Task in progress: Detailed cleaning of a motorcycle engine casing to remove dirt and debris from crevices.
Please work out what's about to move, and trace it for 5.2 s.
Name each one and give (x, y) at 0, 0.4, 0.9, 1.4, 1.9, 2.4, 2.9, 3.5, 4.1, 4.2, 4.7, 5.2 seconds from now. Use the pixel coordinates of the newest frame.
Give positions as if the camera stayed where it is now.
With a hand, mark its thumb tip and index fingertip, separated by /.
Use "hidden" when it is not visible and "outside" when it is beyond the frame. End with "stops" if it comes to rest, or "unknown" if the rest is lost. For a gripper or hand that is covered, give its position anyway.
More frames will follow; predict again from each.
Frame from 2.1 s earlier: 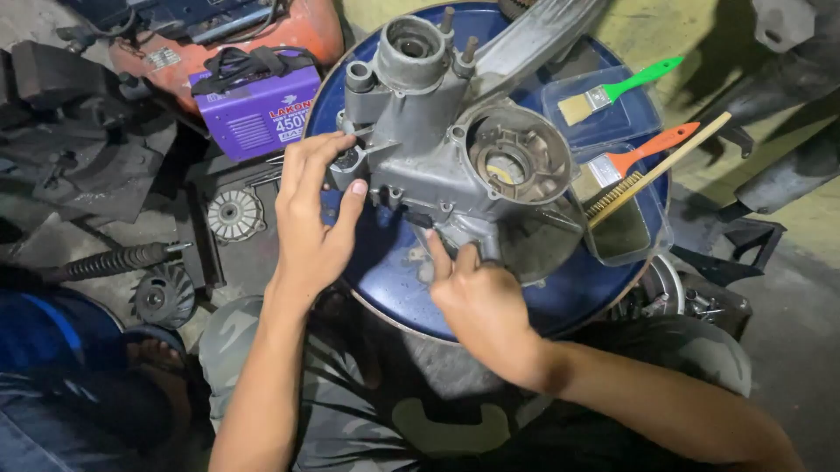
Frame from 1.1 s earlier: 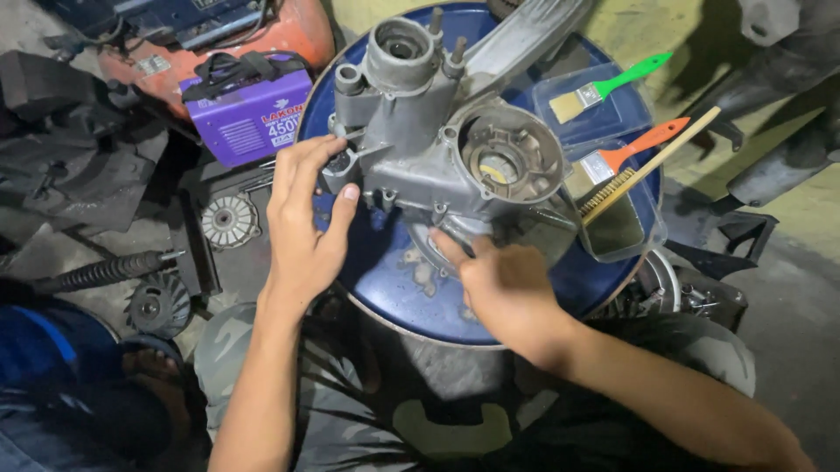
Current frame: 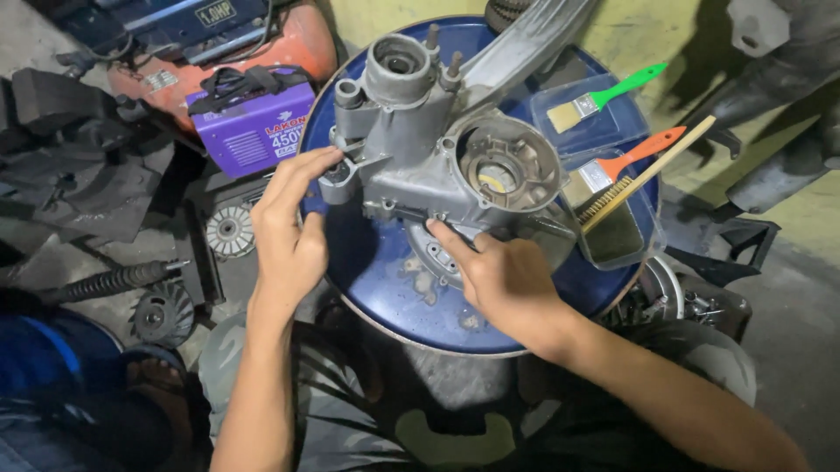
small black cleaning brush: (423, 218) (394, 207) (398, 206) (413, 211) (416, 208) (442, 215) (420, 208) (421, 210) (423, 209) (408, 207) (425, 212) (442, 218)
left hand: (309, 208)/(344, 157) (307, 219)/(344, 155) (310, 221)/(343, 157) (308, 221)/(341, 156) (308, 224)/(339, 154) (306, 230)/(337, 155) (306, 226)/(337, 155) stops
right hand: (467, 262)/(438, 228) (438, 250)/(406, 215) (442, 246)/(412, 211) (448, 237)/(426, 213) (444, 233)/(425, 208) (478, 239)/(454, 219) (451, 227)/(429, 205) (452, 228)/(430, 209) (454, 223)/(431, 202) (437, 226)/(416, 199) (459, 229)/(442, 202) (472, 235)/(454, 217)

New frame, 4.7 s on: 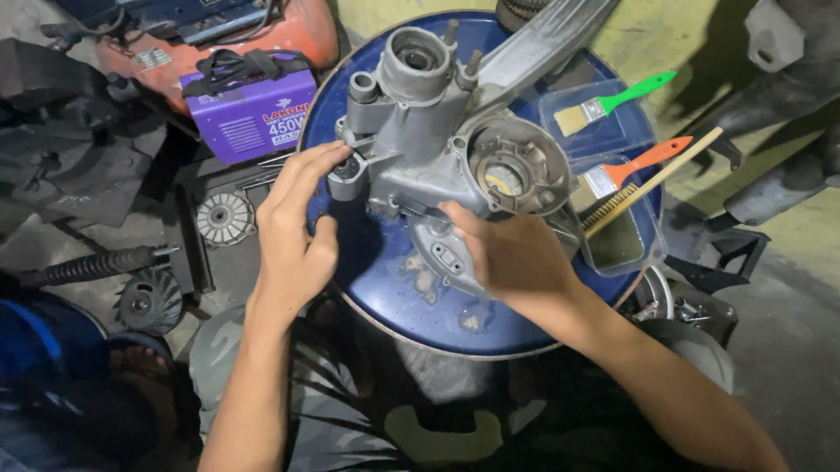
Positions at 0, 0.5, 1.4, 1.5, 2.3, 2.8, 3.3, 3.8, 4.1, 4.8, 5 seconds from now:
small black cleaning brush: (433, 212) (449, 219) (450, 213) (472, 221) (668, 232) (610, 238) (472, 219) (457, 217) (485, 223) (463, 217) (457, 216)
left hand: (315, 221)/(349, 152) (315, 220)/(350, 151) (310, 219)/(348, 149) (310, 222)/(348, 151) (319, 225)/(349, 152) (324, 225)/(349, 154) (322, 217)/(348, 150) (327, 214)/(350, 150) (334, 207)/(349, 151) (342, 199)/(349, 149) (343, 199)/(348, 151)
right hand: (467, 231)/(451, 203) (480, 238)/(461, 218) (490, 240)/(463, 222) (521, 246)/(491, 234) (699, 243)/(670, 227) (635, 270)/(614, 221) (522, 236)/(483, 227) (502, 231)/(471, 229) (525, 238)/(497, 235) (506, 228)/(478, 227) (505, 233)/(473, 226)

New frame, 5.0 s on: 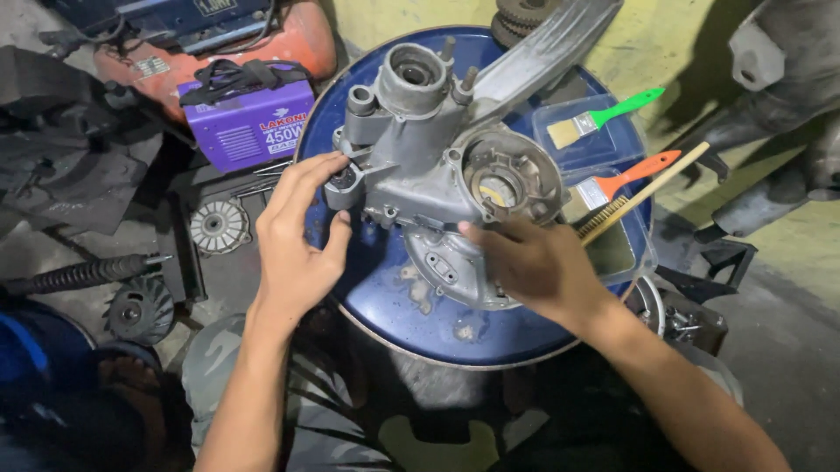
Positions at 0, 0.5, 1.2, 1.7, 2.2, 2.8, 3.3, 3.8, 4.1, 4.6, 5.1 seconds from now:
small black cleaning brush: (451, 227) (435, 230) (483, 229) (478, 229) (483, 230) (465, 229) (479, 232) (471, 229) (467, 230) (469, 230) (478, 234)
right hand: (499, 244)/(467, 237) (482, 245)/(441, 233) (527, 246)/(497, 239) (516, 238)/(495, 240) (516, 239)/(491, 240) (493, 245)/(489, 245) (516, 248)/(489, 246) (504, 245)/(484, 244) (522, 247)/(488, 238) (504, 251)/(473, 248) (507, 254)/(481, 255)

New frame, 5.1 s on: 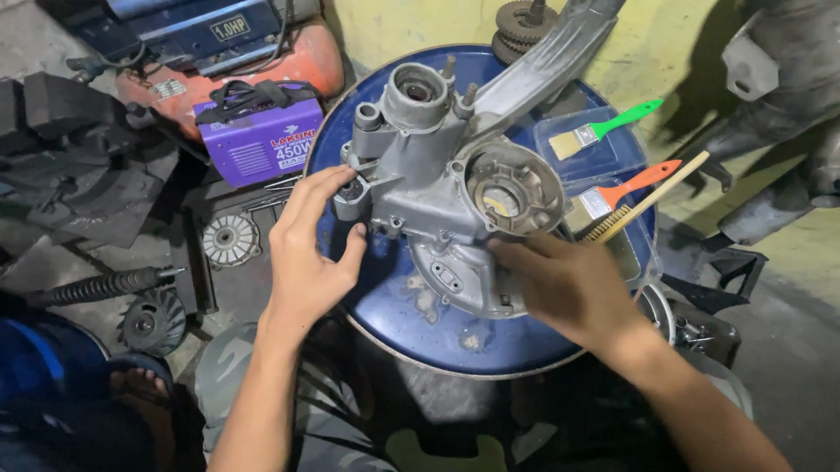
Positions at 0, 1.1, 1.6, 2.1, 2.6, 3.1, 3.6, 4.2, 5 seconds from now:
small black cleaning brush: (480, 243) (441, 248) (461, 239) (470, 241) (481, 240) (468, 248) (489, 253) (492, 257) (502, 258)
right hand: (510, 262)/(484, 263) (482, 272)/(462, 260) (489, 255)/(471, 266) (496, 263)/(482, 258) (505, 262)/(494, 258) (499, 270)/(475, 260) (525, 278)/(505, 269) (530, 288)/(516, 285) (539, 273)/(514, 271)

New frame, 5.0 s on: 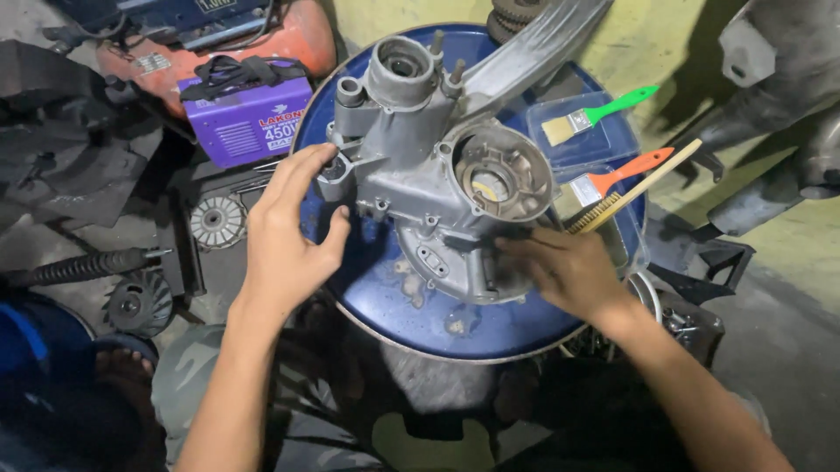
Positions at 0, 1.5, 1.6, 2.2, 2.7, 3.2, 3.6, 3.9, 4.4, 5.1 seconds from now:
small black cleaning brush: (488, 244) (649, 243) (655, 231) (500, 253) (466, 260) (467, 261) (465, 259) (475, 261) (485, 245) (473, 245)
left hand: (339, 208)/(333, 151) (330, 193)/(329, 151) (330, 195)/(329, 149) (337, 173)/(335, 160) stops
right hand: (526, 260)/(501, 257) (673, 255)/(655, 234) (686, 252)/(668, 222) (532, 268)/(517, 271) (505, 295)/(470, 270) (499, 313)/(471, 264) (501, 314)/(471, 269) (514, 308)/(479, 269) (523, 268)/(491, 263) (516, 277)/(482, 262)

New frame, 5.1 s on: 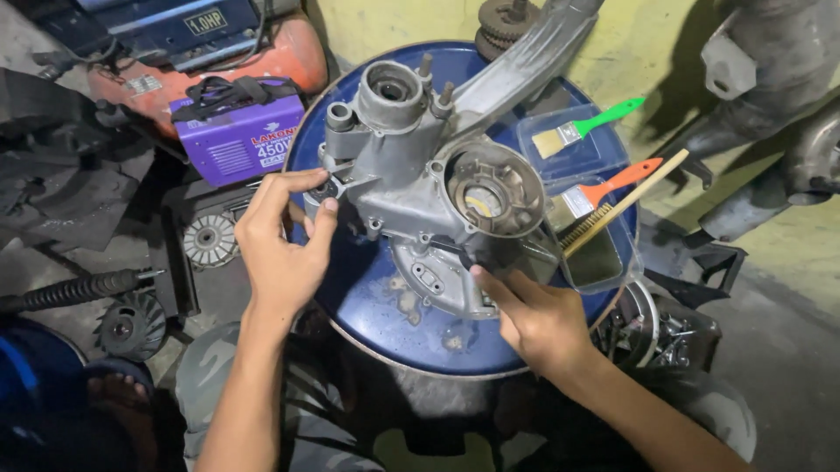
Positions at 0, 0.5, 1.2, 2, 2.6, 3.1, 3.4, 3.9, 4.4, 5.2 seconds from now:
small black cleaning brush: (467, 260) (465, 259) (464, 238) (453, 252) (457, 249) (442, 253) (465, 276) (447, 272) (457, 275) (431, 256)
right hand: (511, 291)/(477, 277) (500, 293)/(474, 277) (500, 268)/(478, 264) (479, 273)/(465, 271) (496, 274)/(477, 278) (481, 283)/(450, 266) (501, 296)/(478, 288) (491, 307)/(452, 282) (496, 323)/(460, 285) (467, 299)/(432, 268)

